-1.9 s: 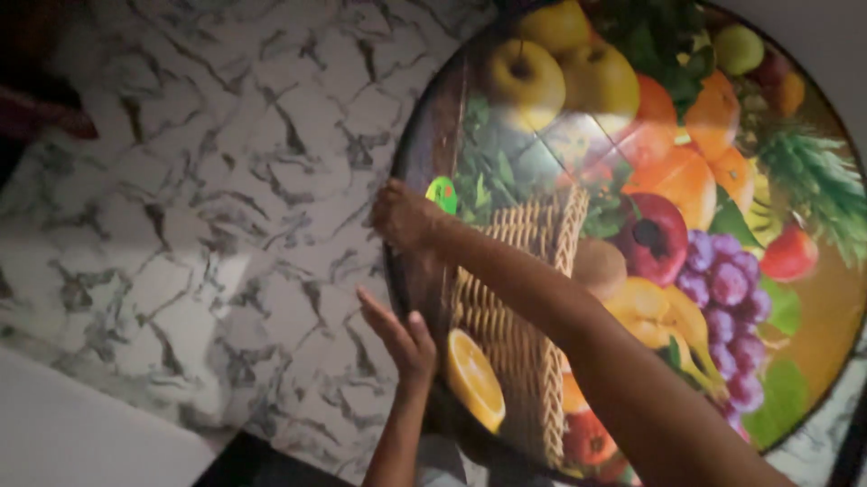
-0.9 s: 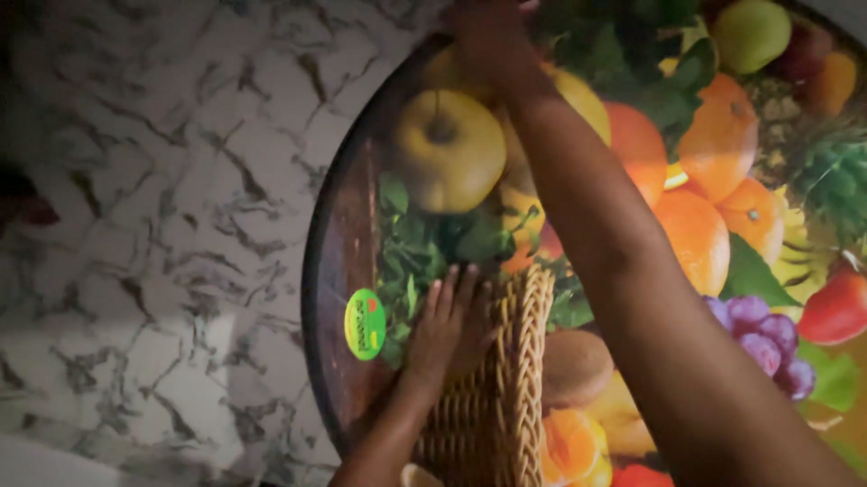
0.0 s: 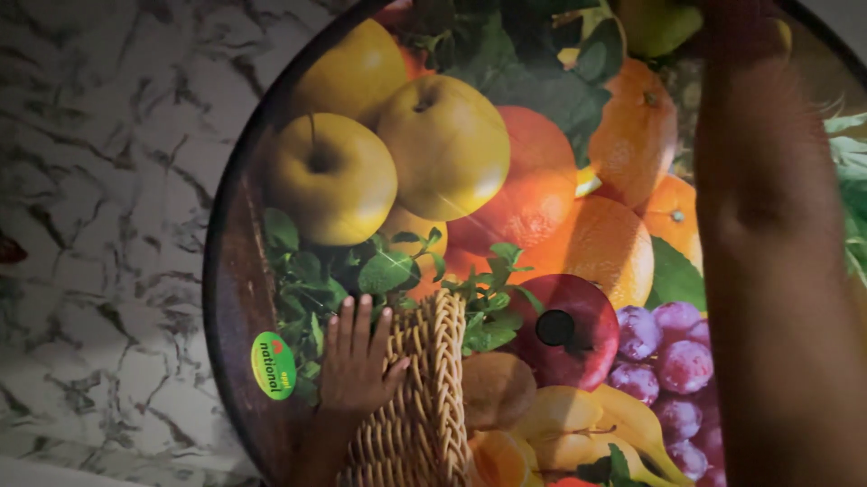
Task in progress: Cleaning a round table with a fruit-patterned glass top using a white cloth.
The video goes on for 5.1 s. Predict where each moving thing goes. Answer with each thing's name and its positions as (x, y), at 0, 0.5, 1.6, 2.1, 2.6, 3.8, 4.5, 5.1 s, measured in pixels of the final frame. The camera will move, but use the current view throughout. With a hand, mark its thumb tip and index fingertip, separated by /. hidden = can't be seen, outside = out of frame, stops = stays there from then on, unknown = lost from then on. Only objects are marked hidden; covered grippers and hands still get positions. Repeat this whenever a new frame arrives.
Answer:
crumpled white cloth: hidden hidden (791, 418) (675, 433) (651, 405) (730, 93) (465, 75) (249, 191)
left hand: (407, 358)/(385, 309) (397, 357)/(374, 309) (383, 358)/(360, 314) (388, 363)/(364, 321) (390, 362)/(365, 321) (395, 369)/(374, 320) (371, 323)/(350, 281) (251, 223)/(216, 190)

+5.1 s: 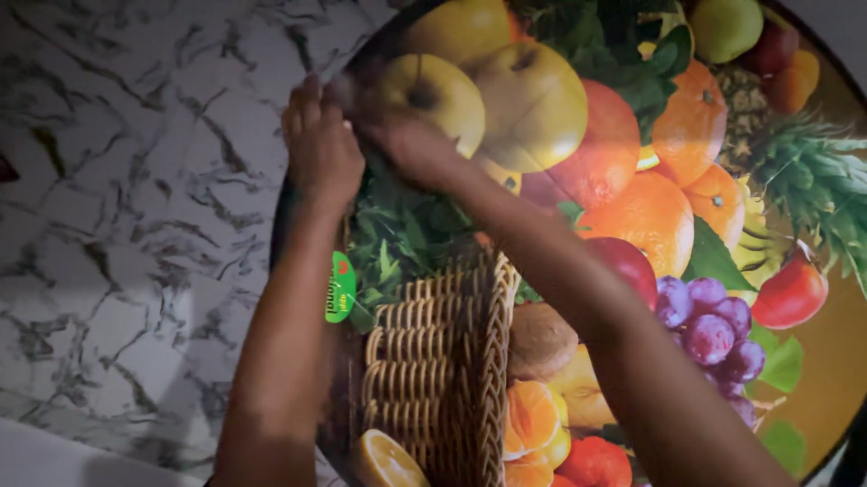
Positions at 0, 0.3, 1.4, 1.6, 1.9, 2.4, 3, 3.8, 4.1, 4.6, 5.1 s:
crumpled white cloth: (349, 97) (399, 81) (479, 238) (482, 250) (464, 293) (473, 364) (514, 408) (396, 462) (413, 479) outside (506, 449)
left hand: (350, 126)/(329, 83) (297, 169)/(286, 136) (301, 276)/(299, 244) (353, 292)/(351, 255) (399, 307)/(404, 268) (436, 311)/(442, 282) (431, 311)/(433, 283) (434, 301)/(431, 276) (430, 321)/(431, 292) (434, 432)/(457, 391) (455, 410)/(459, 384)
right hand: (386, 126)/(368, 114) (408, 126)/(404, 105) (481, 266)/(489, 263) (466, 298)/(469, 290) (486, 326)/(477, 312) (496, 404)/(490, 380) (531, 452)/(524, 427) outside/(377, 479) outside outside outside/(507, 467)

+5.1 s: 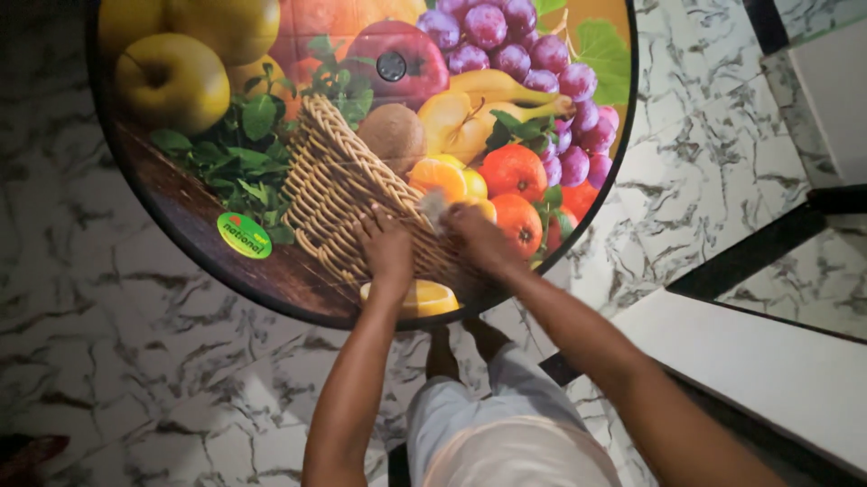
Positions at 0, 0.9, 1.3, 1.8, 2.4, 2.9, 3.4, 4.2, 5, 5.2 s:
crumpled white cloth: (435, 208) (592, 135) outside (554, 20) outside outside (387, 10) (316, 69) (242, 9) (207, 26)
left hand: (393, 224)/(383, 210) (406, 231)/(397, 219) (448, 135)/(435, 111) (471, 131)/(442, 72) (459, 117)/(441, 83) (463, 119)/(444, 80) (475, 108)/(444, 78) (280, 94)/(243, 66) (277, 93)/(232, 69) (274, 92)/(228, 67)
right hand: (455, 233)/(447, 216) (603, 159)/(602, 143) (649, 23)/(649, 6) (572, 38)/(567, 18) outside outside (419, 22)/(391, 4) (354, 68)/(345, 60) (268, 12)/(251, 5) (248, 24)/(225, 17)

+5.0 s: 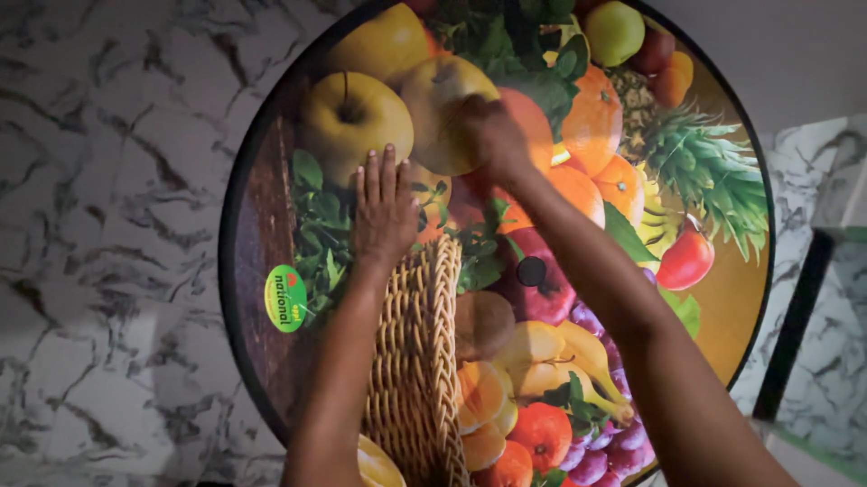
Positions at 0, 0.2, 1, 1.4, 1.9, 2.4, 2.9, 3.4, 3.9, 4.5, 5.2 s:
crumpled white cloth: (457, 111) (418, 102) (680, 83) (449, 178) (340, 173) (282, 343) (381, 363) (420, 384) (498, 486) (607, 461) (711, 375)
left hand: (419, 202)/(405, 158) (418, 200)/(403, 154) (427, 190)/(416, 148) (416, 201)/(405, 157) (290, 235)/(249, 197) (186, 323)/(131, 309) (299, 363)/(253, 340) (377, 447)/(343, 428) (434, 450)/(419, 423) (497, 463)/(502, 432) (526, 392)/(537, 353)
right hand: (474, 132)/(466, 114) (451, 129)/(439, 109) (667, 105)/(681, 107) (464, 215)/(456, 193) (352, 199)/(351, 186) (325, 358)/(296, 335) (424, 372)/(404, 358) (448, 411)/(441, 402) outside outside/(624, 470) (713, 399)/(727, 387)

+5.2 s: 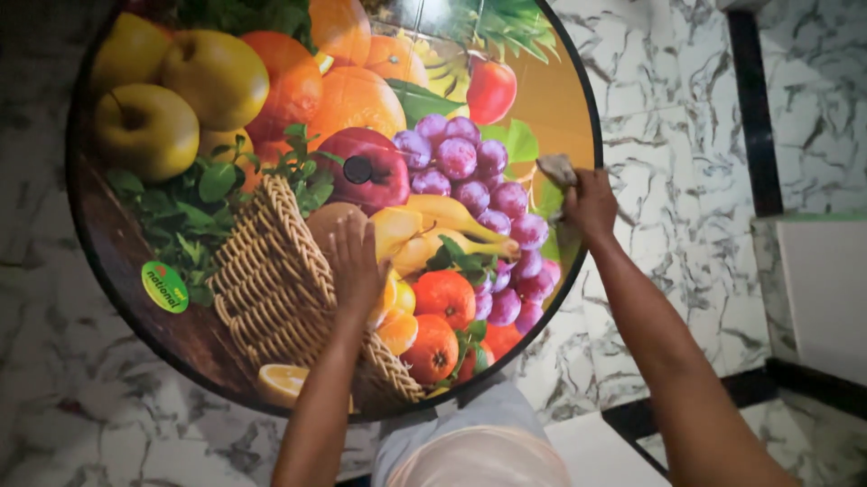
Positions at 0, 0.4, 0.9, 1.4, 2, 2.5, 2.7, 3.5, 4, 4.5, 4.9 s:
crumpled white cloth: (557, 172) (424, 158) (456, 60) (467, 40) (608, 107) (613, 139) (578, 165) (366, 303) (293, 316) (290, 275) (305, 233)
left hand: (392, 261)/(370, 221) (373, 208)/(352, 168) (369, 183)/(347, 170) (365, 187)/(347, 178) (365, 190)/(348, 180) (384, 253)/(360, 215) (375, 300)/(352, 263) (343, 295)/(337, 273) (283, 291)/(290, 265) (261, 262)/(272, 239) (297, 252)/(311, 226)
right hand: (569, 191)/(573, 175) (449, 184)/(434, 161) (470, 84)/(463, 73) (487, 51)/(484, 38) (628, 96)/(625, 91) (599, 155)/(616, 127) (595, 167)/(586, 150) (391, 318)/(376, 291) (304, 352)/(303, 331) (339, 290)/(339, 260) (287, 289)/(299, 254)

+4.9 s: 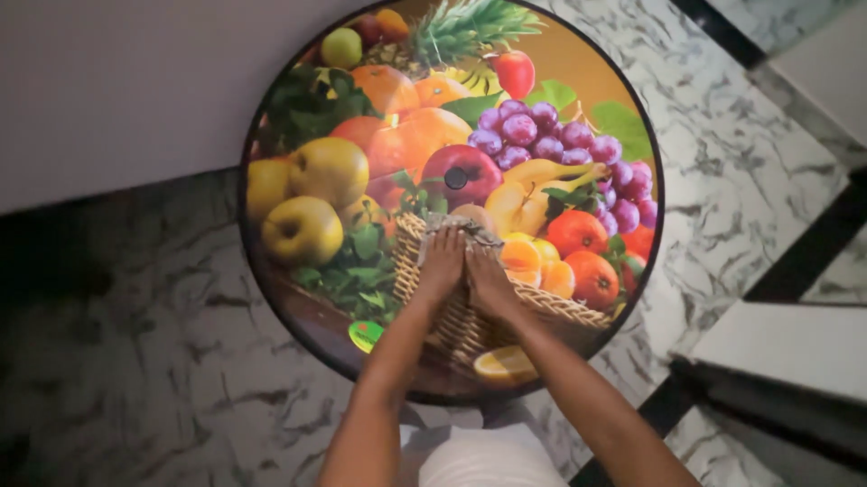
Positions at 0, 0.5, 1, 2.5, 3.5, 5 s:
crumpled white cloth: (461, 235) (473, 199) (468, 182) (409, 29) (364, 233) (411, 301)
left hand: (460, 254)/(459, 231) (447, 209)/(450, 188) (434, 195)/(442, 175) (303, 118)/(299, 95) (343, 180)/(346, 162) (319, 197)/(316, 171)
right hand: (471, 284)/(468, 250) (449, 215)/(456, 189) (449, 198)/(459, 173) (400, 36)/(410, 21) (347, 252)/(353, 246) (392, 325)/(395, 321)

